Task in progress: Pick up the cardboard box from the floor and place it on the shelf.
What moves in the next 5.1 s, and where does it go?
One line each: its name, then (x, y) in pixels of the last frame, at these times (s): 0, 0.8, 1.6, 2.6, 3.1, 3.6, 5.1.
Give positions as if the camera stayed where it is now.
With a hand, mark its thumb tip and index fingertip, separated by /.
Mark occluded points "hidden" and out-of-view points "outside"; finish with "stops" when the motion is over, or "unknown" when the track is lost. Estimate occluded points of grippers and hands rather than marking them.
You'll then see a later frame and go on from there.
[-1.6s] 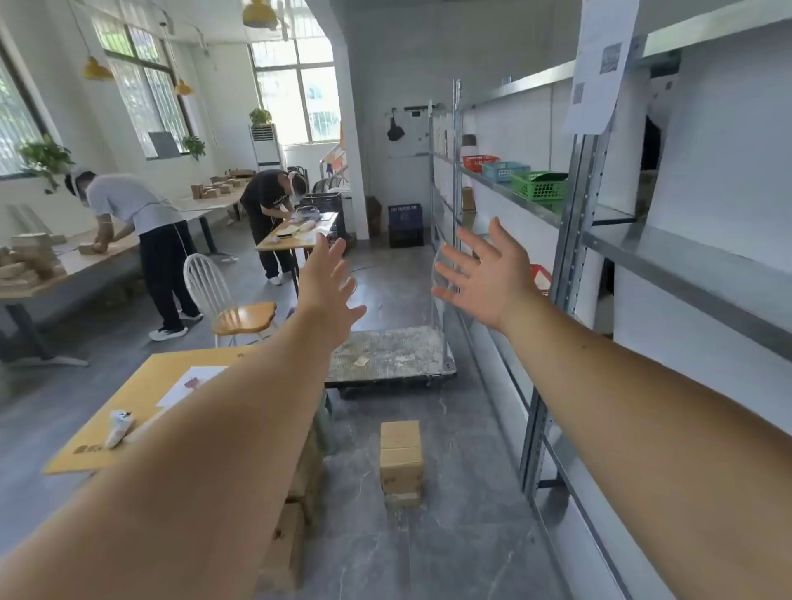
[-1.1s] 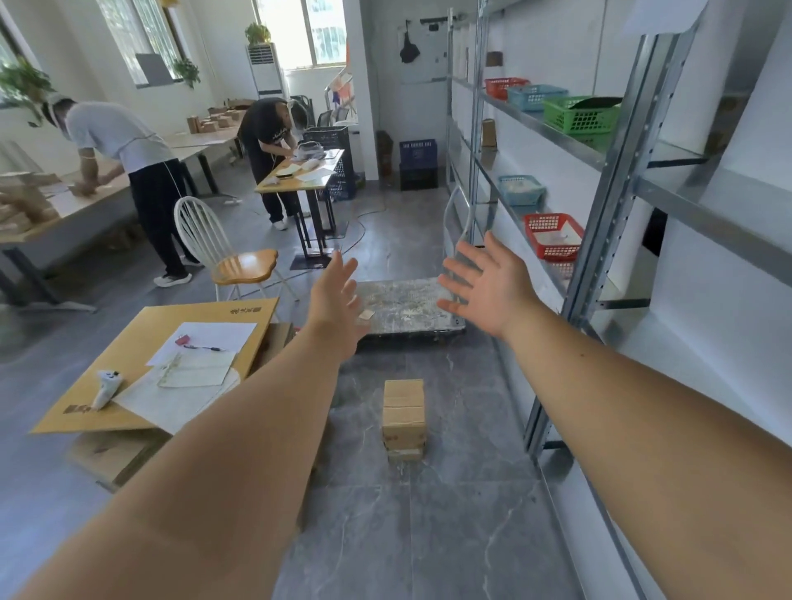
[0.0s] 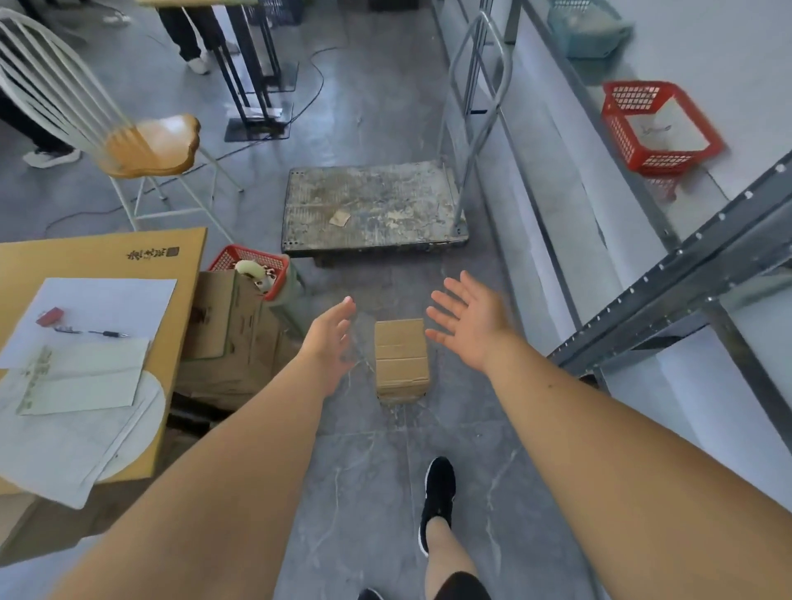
cardboard box with shipping label and yellow note: (401, 355) (401, 355) (403, 355) (405, 354) (408, 306) (410, 206) hidden
left hand: (355, 297)/(352, 303) (385, 330)/(375, 343) (378, 347)/(369, 357) (378, 341)/(383, 354) (376, 289)/(383, 306) (376, 183)/(382, 206) unknown
right hand: (458, 275)/(440, 283) (423, 311)/(421, 320) (419, 346)/(428, 349) (417, 343)/(419, 343) (423, 291)/(426, 294) (433, 189)/(434, 188) unknown

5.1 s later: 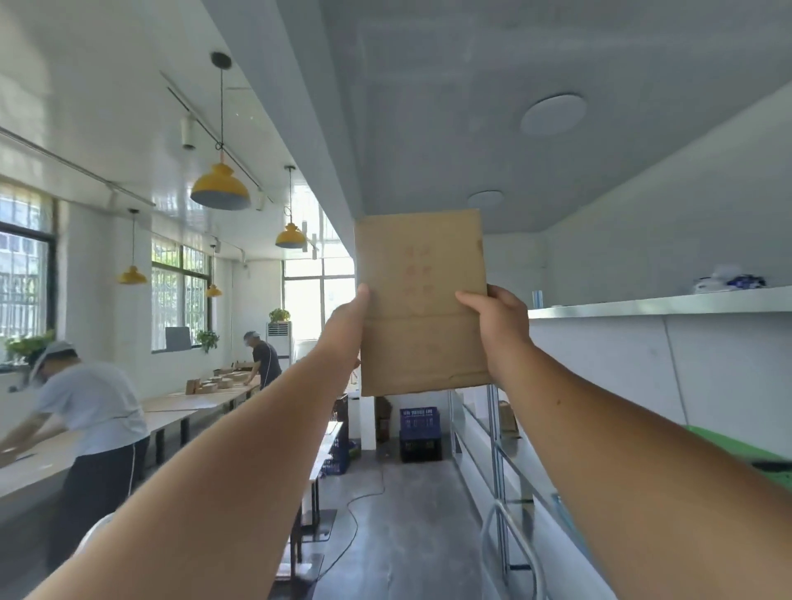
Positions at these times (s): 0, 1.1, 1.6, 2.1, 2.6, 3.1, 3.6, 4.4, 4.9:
cardboard box with shipping label and yellow note: (421, 302) (415, 337) (414, 344) (417, 338) (422, 332) (426, 377) (431, 377) (417, 391) (411, 402)
left hand: (364, 285)/(375, 306) (331, 298)/(353, 326) (323, 314)/(360, 339) (337, 330)/(346, 336) (332, 319)/(346, 325) (343, 326)/(367, 341) (359, 350)/(373, 349) (355, 339)/(355, 336) (336, 357)/(363, 360)
right hand: (456, 295)/(460, 287) (492, 296)/(461, 320) (481, 313)/(460, 326) (485, 311)/(459, 317) (489, 313)/(458, 320) (488, 322)/(456, 326) (499, 317)/(458, 332) (459, 361)/(441, 360) (470, 363)/(434, 389)

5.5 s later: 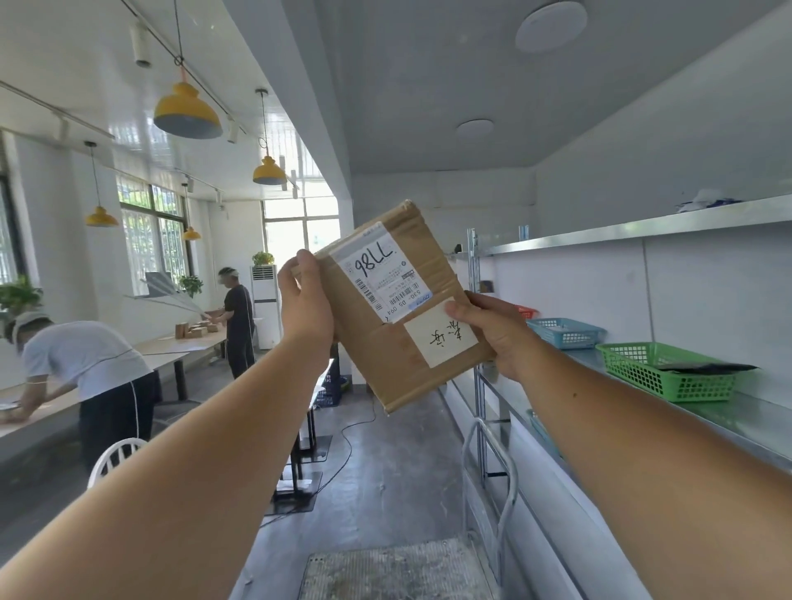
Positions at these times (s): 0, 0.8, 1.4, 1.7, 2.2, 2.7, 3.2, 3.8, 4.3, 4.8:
cardboard box with shipping label and yellow note: (402, 306) (377, 280) (385, 273) (388, 282) (398, 295) (398, 286) (388, 290) (389, 302) (397, 317) (398, 354)
left hand: (295, 252)/(299, 256) (272, 315)/(283, 322) (293, 331)/(309, 307) (256, 264)/(308, 286) (303, 324)/(312, 316) (325, 291)/(348, 317) (309, 300)/(301, 287) (310, 298)/(350, 312) (325, 297)/(369, 311) (331, 308)/(381, 331)
right hand: (435, 310)/(447, 298) (411, 307)/(425, 307) (436, 281)/(447, 280) (444, 281)/(458, 278) (435, 264)/(442, 262) (421, 268)/(425, 272) (454, 264)/(429, 280) (450, 258)/(428, 277) (458, 281)/(429, 306) (442, 301)/(432, 314)

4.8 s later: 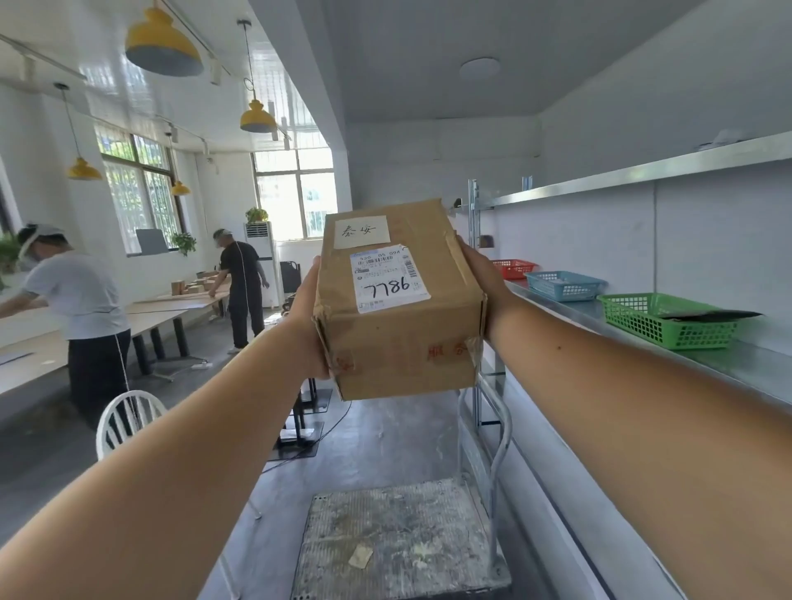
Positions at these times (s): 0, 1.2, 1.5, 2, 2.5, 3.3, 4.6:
cardboard box with shipping label and yellow note: (398, 298) (436, 335) (487, 357) outside outside hidden hidden
left hand: (327, 249)/(381, 273) (364, 301)/(409, 310) (408, 308)/(459, 325) (617, 351)/(712, 394) outside unknown
right hand: (445, 243)/(435, 257) (514, 295)/(472, 305) (581, 316)/(524, 332) outside unknown

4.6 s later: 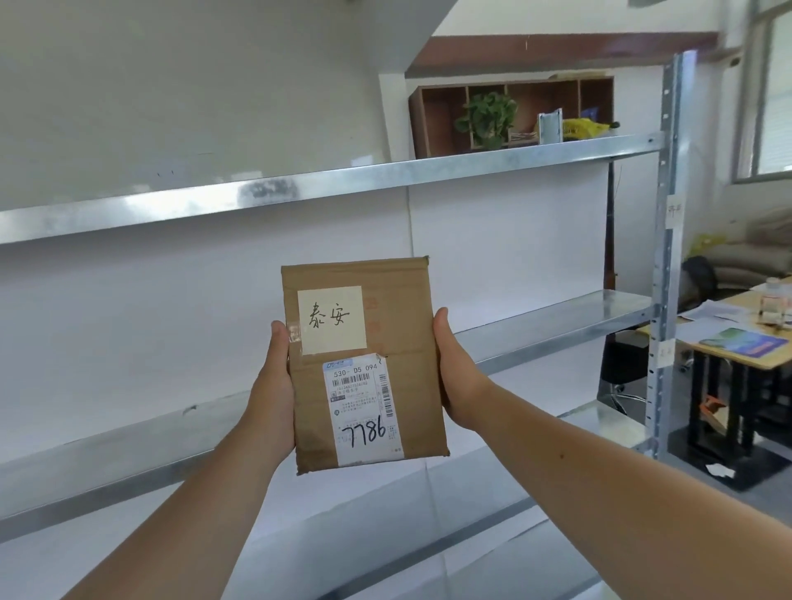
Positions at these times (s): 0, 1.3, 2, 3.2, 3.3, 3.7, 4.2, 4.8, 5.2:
cardboard box with shipping label and yellow note: (364, 365) (488, 318) (518, 314) (564, 445) (567, 456) (575, 473) (575, 481) (560, 483) (553, 480)
left hand: (277, 323)/(324, 333) (532, 257)/(546, 273) (628, 249)/(620, 262) (653, 387)/(662, 395) (654, 398)/(662, 405) (650, 411)/(667, 419) (637, 414)/(652, 423) (593, 416)/(613, 425) (589, 419)/(599, 427)
right hand: (438, 303)/(395, 328) (634, 249)/(588, 273) (692, 238)/(678, 258) (726, 355)/(707, 382) (728, 367)/(713, 391) (724, 385)/(698, 413) (711, 390)/(684, 420) (663, 393)/(647, 423) (634, 415)/(624, 432)

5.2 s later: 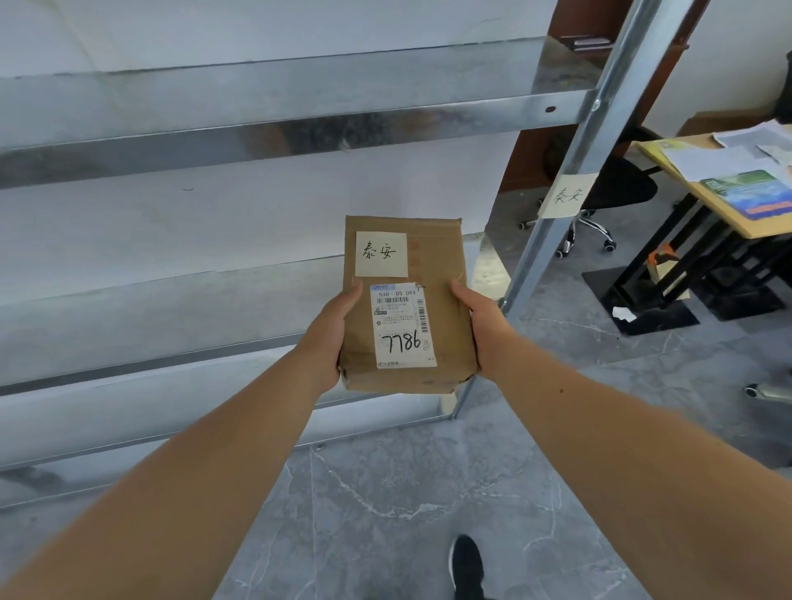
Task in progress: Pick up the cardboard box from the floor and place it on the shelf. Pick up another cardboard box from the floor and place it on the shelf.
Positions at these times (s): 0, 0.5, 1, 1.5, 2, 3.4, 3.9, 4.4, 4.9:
cardboard box with shipping label and yellow note: (407, 304) (398, 305) (384, 300) (384, 281) (378, 267) (395, 272) (395, 272) hidden hidden
left hand: (359, 279)/(381, 291) (365, 291)/(377, 290) (342, 281)/(321, 287) (335, 292)/(312, 285) (353, 319)/(323, 287) (110, 452)/(62, 460) outside outside outside
right hand: (447, 284)/(427, 300) (437, 269)/(436, 277) (415, 280)/(421, 290) (385, 291)/(412, 301) (374, 283)/(369, 305) (184, 380)/(201, 386) outside outside outside

